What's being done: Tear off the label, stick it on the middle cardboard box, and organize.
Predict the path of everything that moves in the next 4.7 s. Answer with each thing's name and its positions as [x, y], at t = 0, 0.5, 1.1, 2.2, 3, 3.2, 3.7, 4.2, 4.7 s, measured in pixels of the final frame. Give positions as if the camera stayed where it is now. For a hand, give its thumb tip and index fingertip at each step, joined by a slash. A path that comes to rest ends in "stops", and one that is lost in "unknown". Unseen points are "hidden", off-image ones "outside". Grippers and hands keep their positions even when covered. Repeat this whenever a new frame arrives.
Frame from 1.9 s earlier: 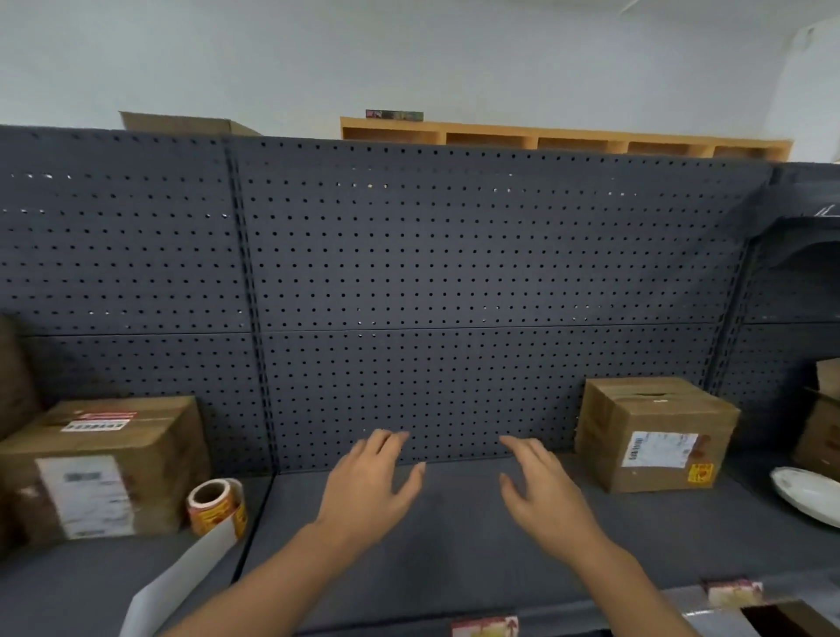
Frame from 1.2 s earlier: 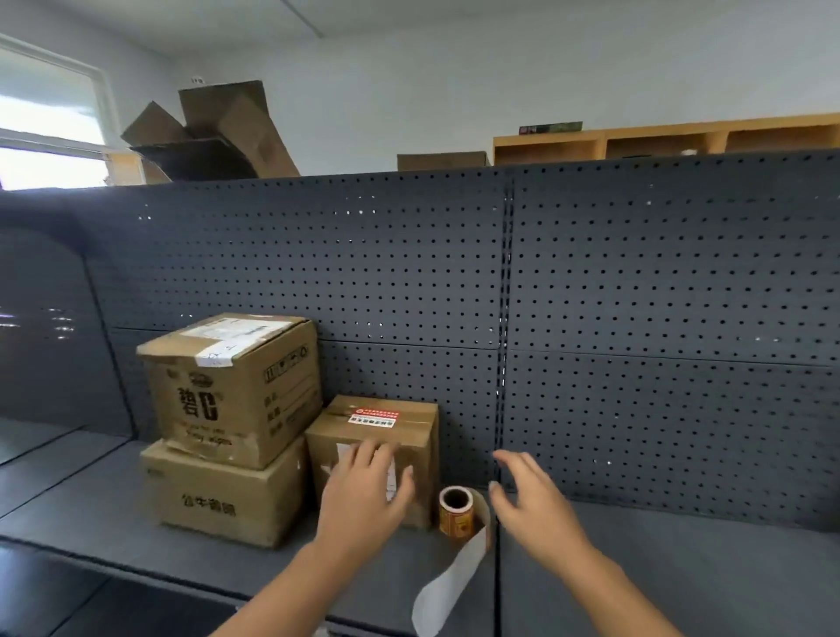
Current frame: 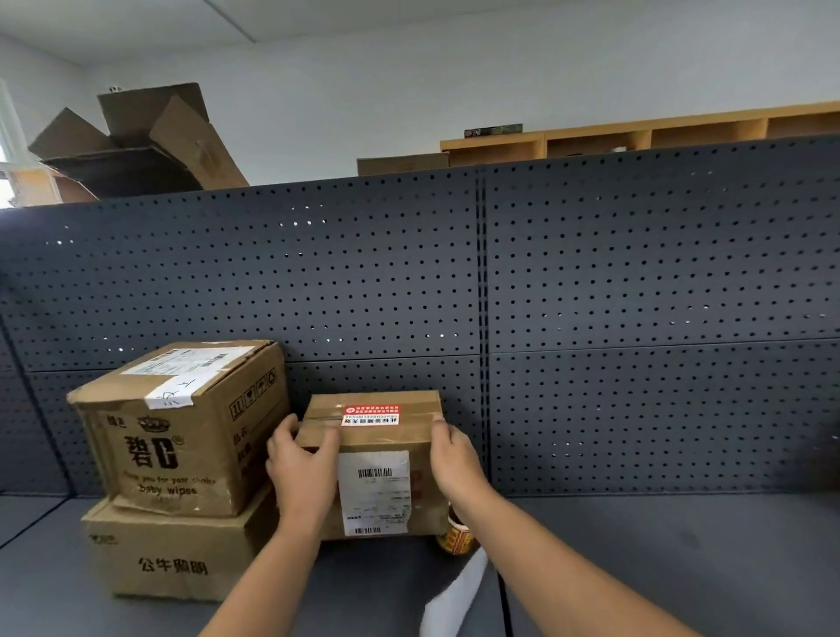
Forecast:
small MAKEUP cardboard box: [373, 465] [518, 429] [701, 510] [707, 513] [704, 514] [704, 514] [706, 509] [686, 528] [691, 529]
left hand: [333, 426]/[297, 413] [470, 387]/[436, 370] [657, 453]/[600, 441] [642, 457]/[622, 459] [512, 555]/[511, 527] [604, 541]/[581, 490] [631, 514]/[603, 468] [613, 468]/[583, 477] [590, 472]/[585, 485]
right hand: [440, 412]/[423, 432] [603, 373]/[573, 404] [784, 454]/[751, 488] [773, 461]/[749, 467] [710, 497]/[696, 462] [735, 498]/[734, 452] [759, 502]/[762, 460] [715, 465]/[718, 470] [720, 465]/[732, 474]

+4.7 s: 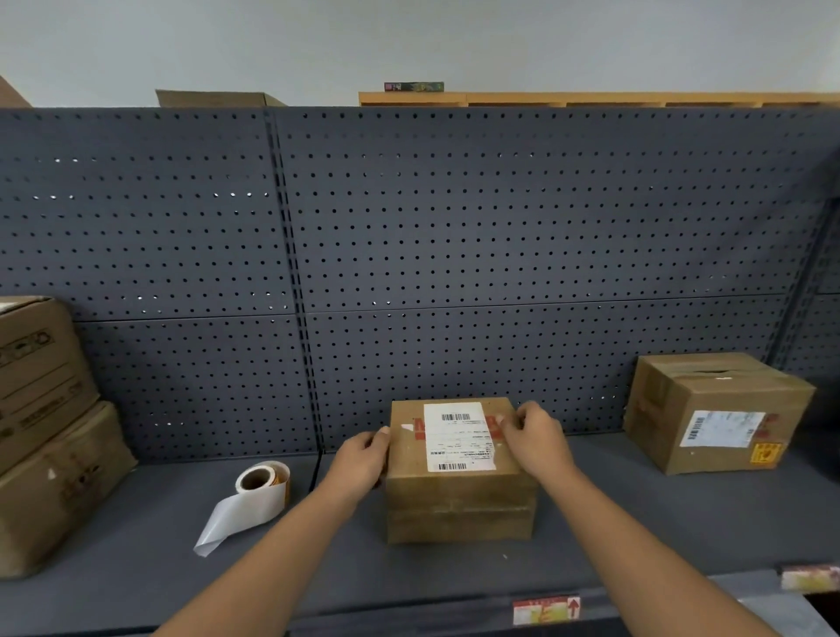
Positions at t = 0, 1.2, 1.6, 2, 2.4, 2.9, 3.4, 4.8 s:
roll of yellow labels: [260, 486] [255, 490] [274, 476] [276, 473] [274, 474] [274, 474] [276, 472] [284, 471]
left hand: [384, 425]/[387, 437] [266, 533]/[257, 526] [287, 520]/[276, 525] [268, 516]/[287, 502] [270, 509]/[287, 502] [278, 506]/[291, 505] [286, 501]/[295, 501] [310, 476]/[322, 480]
right hand: [502, 414]/[513, 421] [314, 475]/[307, 473] [315, 482]/[309, 478] [303, 504]/[295, 515] [289, 506]/[283, 515] [292, 503]/[286, 515] [295, 499]/[286, 509] [304, 489]/[312, 484]

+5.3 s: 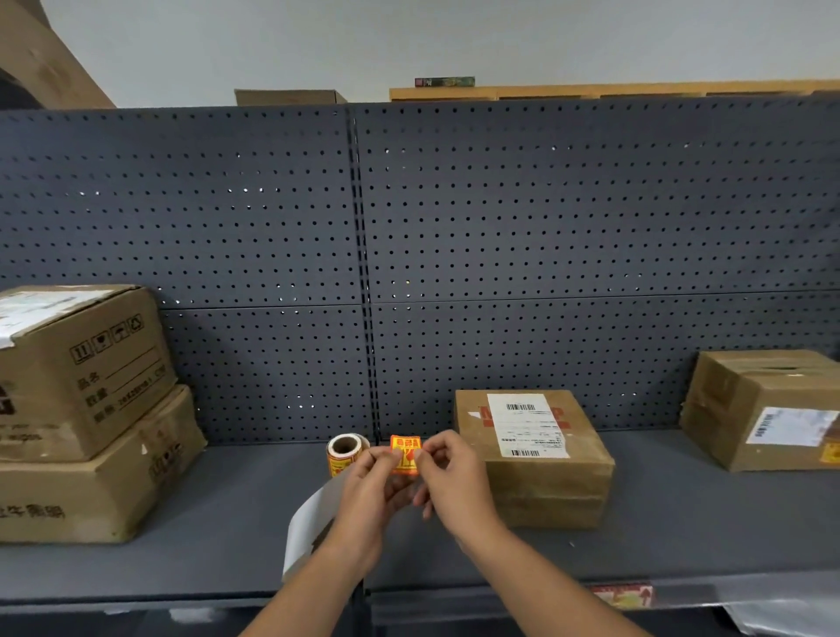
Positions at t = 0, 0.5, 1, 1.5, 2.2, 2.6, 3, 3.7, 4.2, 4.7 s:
yellow and red fragile sticker: [406, 454] [454, 421] [573, 400] [584, 436] [583, 445] [582, 446] stops
left hand: [401, 453]/[405, 462] [443, 422]/[447, 420] [560, 396]/[531, 370] [572, 434]/[558, 413] [572, 444]/[566, 425] [569, 440]/[562, 423] [571, 420]/[552, 419] [557, 421]/[554, 410] [559, 424]/[556, 404] [569, 436]/[570, 408]
right hand: [420, 452]/[421, 457] [468, 422]/[470, 425] [585, 394]/[604, 377] [592, 438]/[606, 433] [589, 442]/[605, 438] [576, 438]/[605, 438] [588, 435]/[592, 452] [592, 423]/[588, 450] [594, 428]/[587, 450] [592, 437]/[578, 454]

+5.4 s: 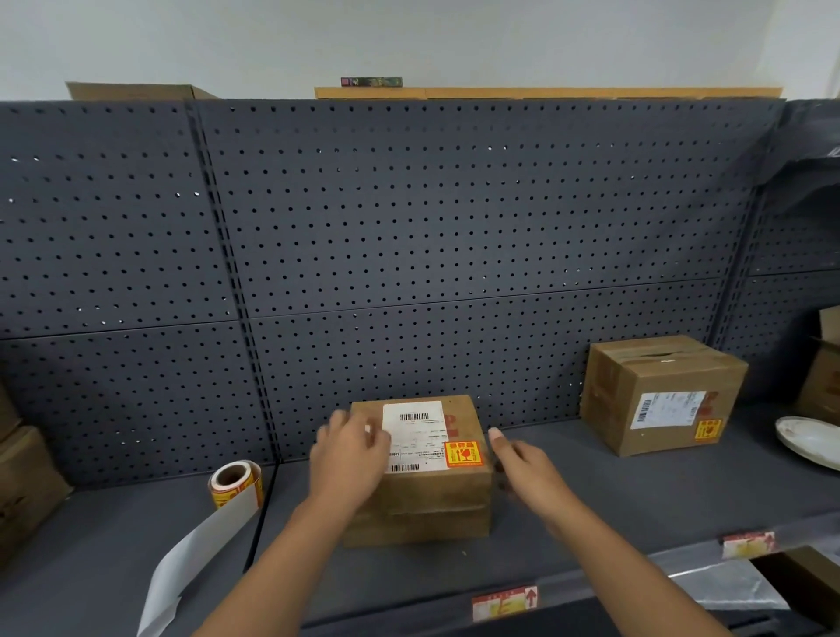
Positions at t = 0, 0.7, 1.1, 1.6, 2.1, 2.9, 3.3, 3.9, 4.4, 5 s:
small MAKEUP cardboard box: [419, 470] [433, 453] [414, 459] [414, 460] [417, 439] [400, 465] stops
roll of yellow labels: [235, 486] [235, 486] [235, 486] [235, 486] [235, 486] [232, 484] [231, 488] [225, 499] stops
left hand: [381, 422]/[376, 412] [375, 478]/[385, 485] [360, 471]/[377, 471] [384, 389]/[379, 376] [349, 410]/[354, 395] [286, 504]/[277, 482] [242, 533]/[244, 493] [213, 542]/[214, 544] [205, 536]/[228, 539] [221, 532]/[232, 538]
right hand: [494, 428]/[486, 456] [389, 413]/[402, 388] [335, 442]/[367, 410] [428, 444]/[448, 410] [421, 441]/[435, 387] [365, 521]/[367, 470] [317, 462]/[322, 462] [235, 529]/[234, 544] stops

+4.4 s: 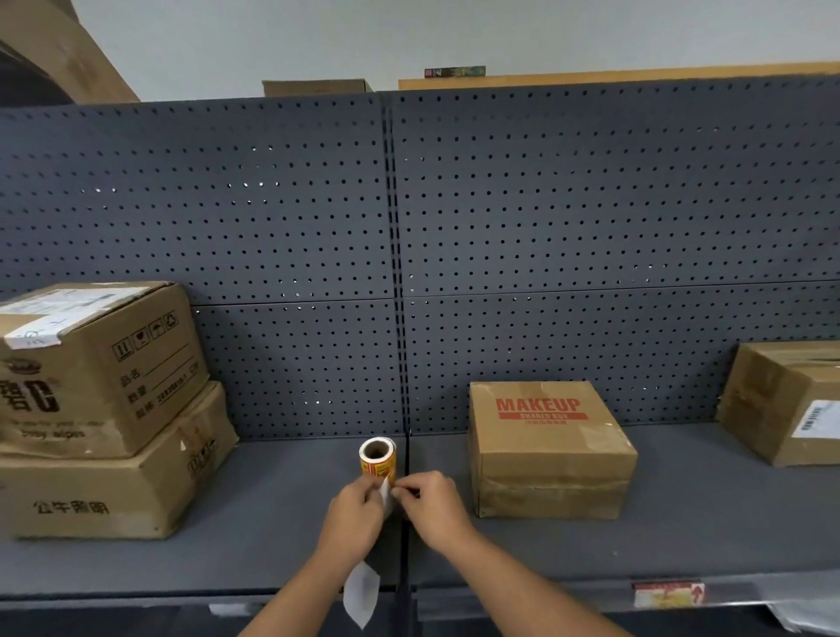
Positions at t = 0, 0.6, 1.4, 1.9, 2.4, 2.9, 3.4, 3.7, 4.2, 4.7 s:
yellow and red fragile sticker: hidden hidden hidden hidden hidden hidden hidden hidden [404, 472] [408, 449]
left hand: [374, 491]/[394, 496] [388, 489]/[397, 495] [388, 492]/[399, 490] [390, 501]/[406, 499] [386, 507]/[401, 501] [389, 504]/[394, 504] [387, 502]/[388, 498] [386, 502]/[392, 499] [368, 491]/[371, 485] [367, 487]/[359, 481]
right hand: [396, 490]/[389, 500] [393, 484]/[392, 498] [394, 483]/[391, 493] [398, 490]/[397, 501] [395, 494]/[391, 497] [391, 500]/[386, 500] [392, 494]/[385, 492] [393, 494]/[389, 494] [425, 467]/[417, 473] [428, 443]/[424, 452]

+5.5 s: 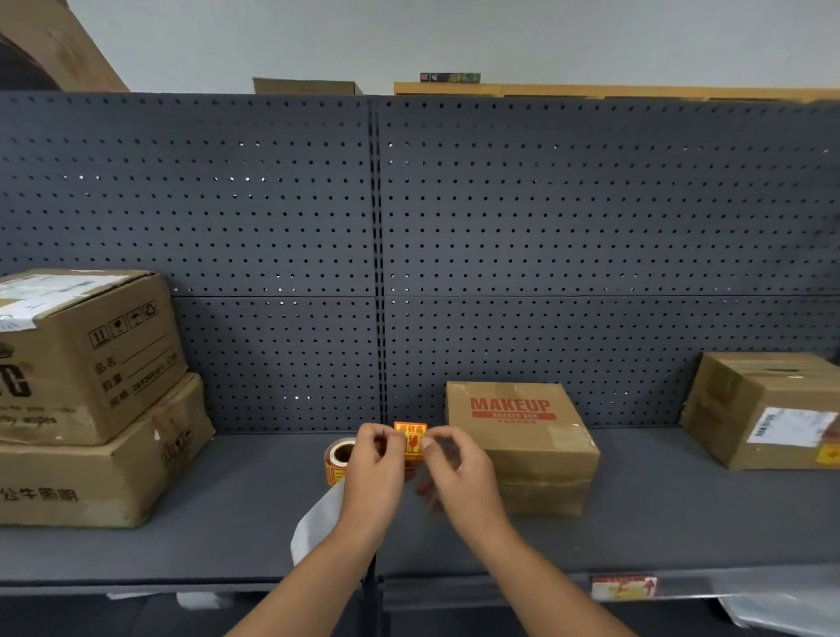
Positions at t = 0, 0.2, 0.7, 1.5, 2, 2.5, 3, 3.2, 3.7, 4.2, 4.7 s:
yellow and red fragile sticker: [411, 440] [429, 435] [501, 419] [564, 426] [564, 433] stops
left hand: [399, 435]/[401, 439] [419, 424]/[419, 429] [489, 413]/[485, 425] [556, 416]/[534, 410] [559, 425]/[536, 414] [560, 432]/[541, 418] [556, 433]/[541, 421] [554, 431]/[542, 425] [554, 411]/[542, 419] [543, 413]/[539, 411] [542, 421]/[539, 411]
right hand: [426, 440]/[424, 439] [440, 434]/[438, 441] [516, 414]/[520, 419] [575, 426]/[591, 419] [575, 433]/[585, 424] [577, 436]/[585, 426] [563, 434]/[583, 428] [568, 432]/[586, 428] [564, 412]/[580, 428] [571, 414]/[574, 438] [577, 420]/[576, 446]

